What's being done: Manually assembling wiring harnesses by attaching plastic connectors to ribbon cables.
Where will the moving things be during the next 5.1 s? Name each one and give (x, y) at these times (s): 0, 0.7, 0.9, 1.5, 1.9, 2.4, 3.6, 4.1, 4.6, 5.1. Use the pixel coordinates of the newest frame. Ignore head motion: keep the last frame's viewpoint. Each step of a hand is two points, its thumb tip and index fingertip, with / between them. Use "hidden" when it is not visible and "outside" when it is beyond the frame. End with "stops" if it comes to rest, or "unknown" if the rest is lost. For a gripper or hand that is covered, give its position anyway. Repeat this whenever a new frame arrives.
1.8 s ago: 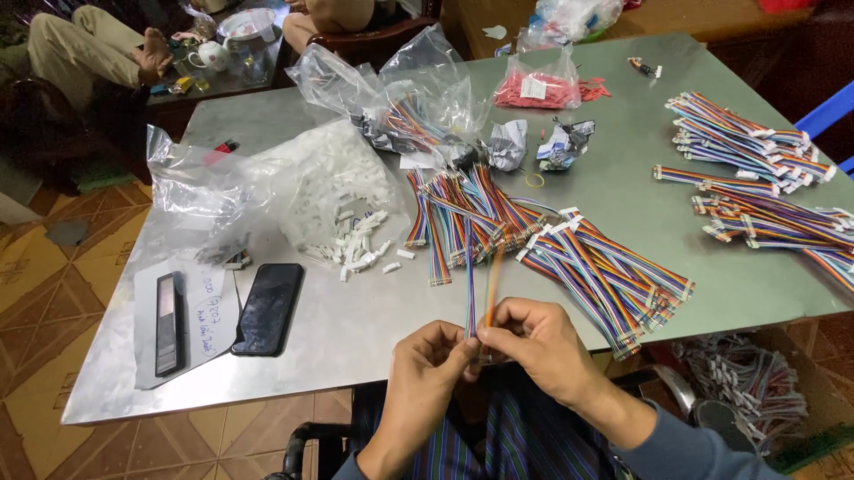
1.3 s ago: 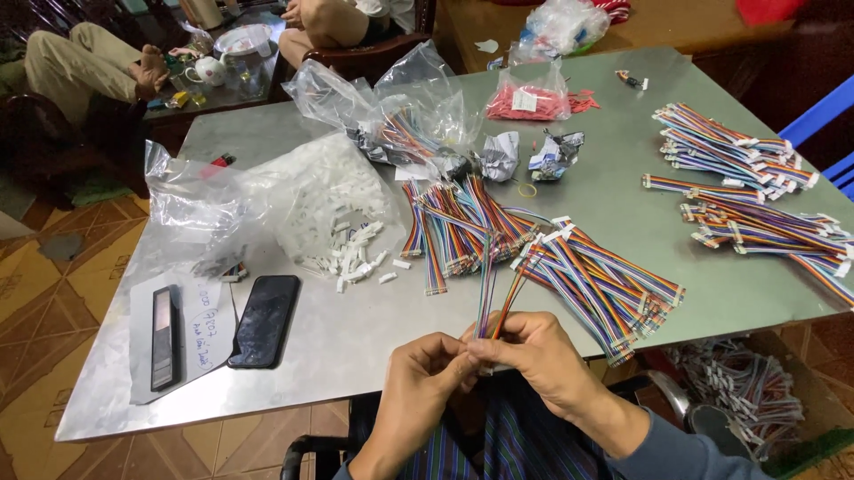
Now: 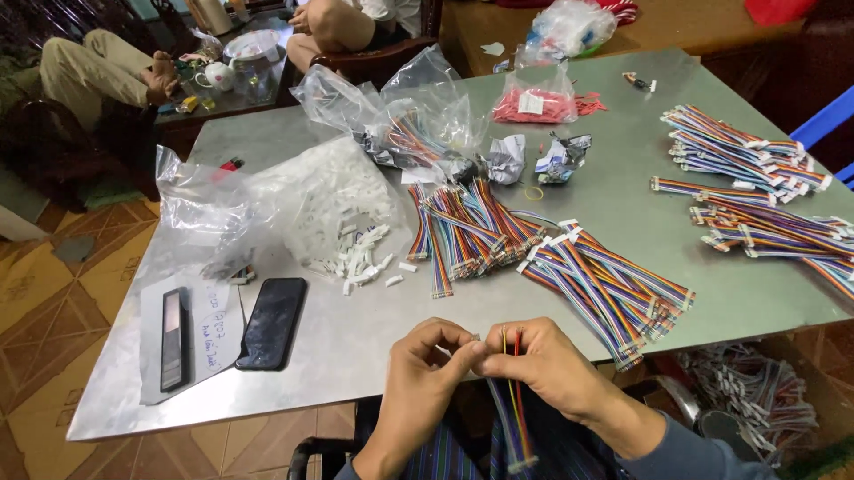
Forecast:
multicolored ribbon cable: (507, 400) (506, 342) (527, 378) (538, 368) (539, 359) (529, 361) (546, 379) (542, 380) (534, 366) (534, 370)
small white plastic connector: (394, 280) (394, 280) (394, 280) (429, 302) (460, 322) (469, 324) (482, 332) stops
left hand: (484, 345)/(476, 355) (471, 328)/(465, 346) (474, 330)/(472, 340) (402, 296)/(404, 299) (463, 323)/(463, 321) (467, 321)/(477, 307) (477, 337)/(485, 317) stops
right hand: (474, 363)/(506, 371) (480, 347)/(499, 358) (477, 336)/(505, 353) (490, 332)/(505, 346) (496, 329)/(510, 345) (490, 337)/(484, 342) (494, 345)/(512, 357) (487, 344)/(507, 358) (486, 347)/(497, 353) (486, 344)/(499, 352)

